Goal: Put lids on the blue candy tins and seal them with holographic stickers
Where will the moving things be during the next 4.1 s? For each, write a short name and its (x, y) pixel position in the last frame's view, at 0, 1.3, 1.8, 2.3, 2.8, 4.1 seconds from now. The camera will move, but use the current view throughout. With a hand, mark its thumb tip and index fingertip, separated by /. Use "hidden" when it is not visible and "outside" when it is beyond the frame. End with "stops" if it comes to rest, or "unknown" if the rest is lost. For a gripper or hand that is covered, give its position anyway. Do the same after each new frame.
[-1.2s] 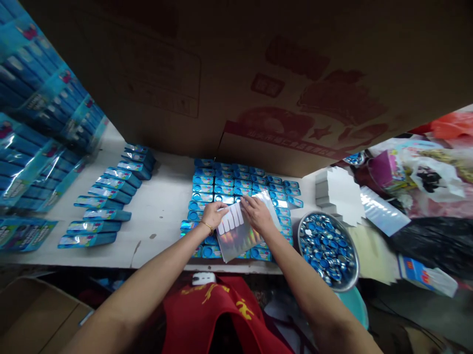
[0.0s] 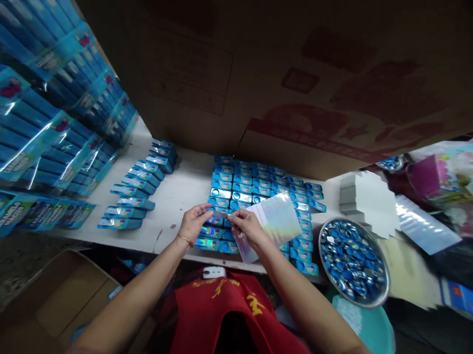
holographic sticker: hidden hidden hidden (270, 210) (220, 205) hidden
left hand: (213, 211)/(211, 204) (262, 209)/(260, 207) (262, 207)/(261, 209) (254, 203)/(259, 202) (213, 203)/(211, 195) (265, 207)/(263, 209)
right hand: (229, 214)/(231, 219) (275, 199)/(268, 192) (278, 212)/(271, 207) (284, 210)/(281, 213) (228, 203)/(230, 207) (275, 204)/(269, 198)

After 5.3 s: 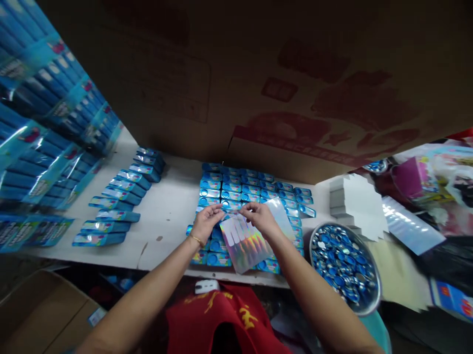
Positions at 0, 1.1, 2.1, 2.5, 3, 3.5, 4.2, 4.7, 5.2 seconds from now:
holographic sticker sheet: (253, 238) (253, 238) (253, 238) (257, 236) (260, 237) (262, 237) (260, 231) stops
holographic sticker: (232, 212) (201, 202) (203, 207) hidden hidden hidden hidden hidden hidden
holographic sticker: hidden hidden hidden hidden hidden (274, 208) (206, 197) stops
left hand: (225, 214)/(223, 205) (190, 194)/(192, 193) (197, 199)/(195, 195) (240, 207)/(240, 203) (254, 214)/(252, 218) (247, 212)/(249, 203) (193, 192)/(194, 190) (194, 191)/(191, 186) (197, 192)/(194, 188)
right hand: (240, 210)/(241, 213) (207, 203)/(209, 205) (212, 205)/(210, 202) (262, 200)/(254, 191) (271, 215)/(265, 210) (279, 208)/(276, 212) (212, 196)/(215, 199) (210, 193)/(212, 196) (212, 192)/(213, 194)

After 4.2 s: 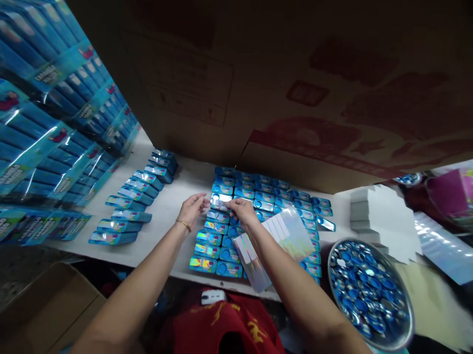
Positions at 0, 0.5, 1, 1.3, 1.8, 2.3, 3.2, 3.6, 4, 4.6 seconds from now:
holographic sticker: hidden hidden hidden hidden hidden hidden (281, 210) (240, 205) (216, 190) (217, 188)
left hand: (206, 197)/(206, 195) (207, 196)/(204, 190) (210, 196)/(205, 192) (208, 200)/(210, 195) (269, 221)/(265, 218) (268, 219)/(265, 224) (263, 219)/(266, 208) (232, 206)/(231, 202) (209, 186)/(206, 181) (208, 192)/(214, 188)
right hand: (225, 202)/(228, 206) (223, 199)/(225, 203) (225, 197)/(225, 199) (227, 206)/(221, 196) (295, 211)/(287, 204) (295, 225)/(288, 218) (294, 209)/(290, 213) (249, 203)/(250, 206) (224, 188)/(223, 193) (228, 195)/(221, 188)

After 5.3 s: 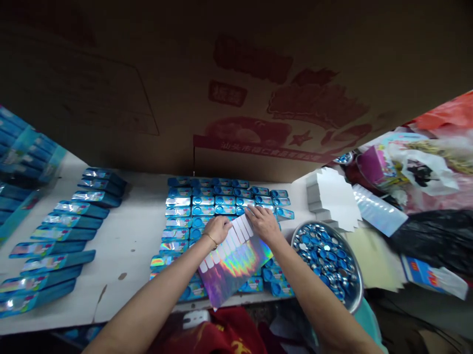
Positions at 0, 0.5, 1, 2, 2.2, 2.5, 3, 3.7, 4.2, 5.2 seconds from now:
holographic sticker: hidden (259, 220) (202, 212) (171, 194) (171, 193) (175, 194) (176, 194) hidden hidden hidden
left hand: (232, 223)/(230, 228) (232, 226)/(232, 227) (193, 220)/(193, 211) (163, 192)/(161, 189) (165, 192)/(163, 189) (168, 192)/(166, 188) (164, 204)/(165, 202) (237, 227)/(233, 225) (240, 224)/(236, 228) (158, 185)/(156, 182)
right hand: (251, 218)/(244, 210) (267, 225)/(263, 226) (210, 208)/(211, 212) (180, 192)/(181, 194) (181, 191)/(181, 192) (183, 194)/(183, 191) (187, 210)/(176, 204) (268, 215)/(259, 208) (267, 224)/(264, 220) (177, 181)/(178, 183)

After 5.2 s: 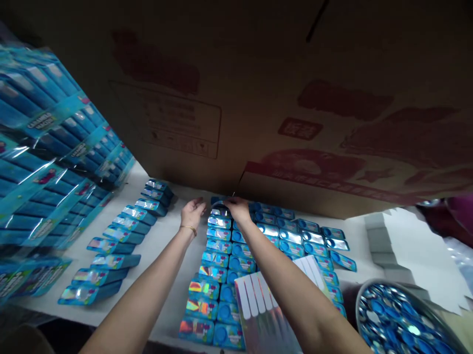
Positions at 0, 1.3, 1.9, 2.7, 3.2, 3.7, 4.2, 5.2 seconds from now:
group of blue candy tins: (220, 219) (220, 219) (220, 219) (220, 219) (211, 217) (210, 221) (184, 210) (184, 208)
group of blue candy tins: (206, 288) (206, 288) (206, 288) (206, 288) (206, 288) (206, 288) (206, 288) (159, 270)
left hand: (207, 203)/(203, 198) (211, 199)/(213, 197) (227, 258)/(222, 237) (196, 216)/(195, 207) (207, 207)/(206, 198) (202, 213)/(199, 205) (175, 199)/(175, 192) (158, 312)/(167, 280)
right hand: (224, 201)/(223, 202) (218, 206)/(218, 196) (204, 220)/(213, 202) (203, 216)/(208, 204) (212, 213)/(219, 204) (220, 209)/(223, 203) (200, 200)/(202, 194) (166, 258)/(165, 237)

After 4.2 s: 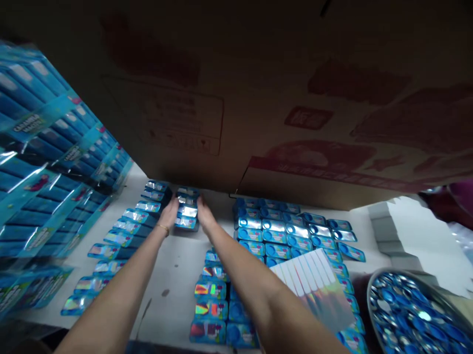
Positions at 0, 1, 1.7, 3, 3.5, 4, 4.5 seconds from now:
holographic sticker sheet: (307, 295) (307, 295) (294, 317) outside outside outside (368, 340)
group of blue candy tins: (212, 293) (166, 271) (162, 268) stops
left hand: (177, 198)/(176, 192) (168, 316)/(175, 283) (258, 293)/(254, 281) outside/(328, 350) outside outside (313, 280)/(305, 284)
right hand: (203, 198)/(205, 192) (173, 260)/(169, 238) (307, 286)/(303, 263) (464, 330)/(432, 292) outside outside (358, 257)/(352, 254)

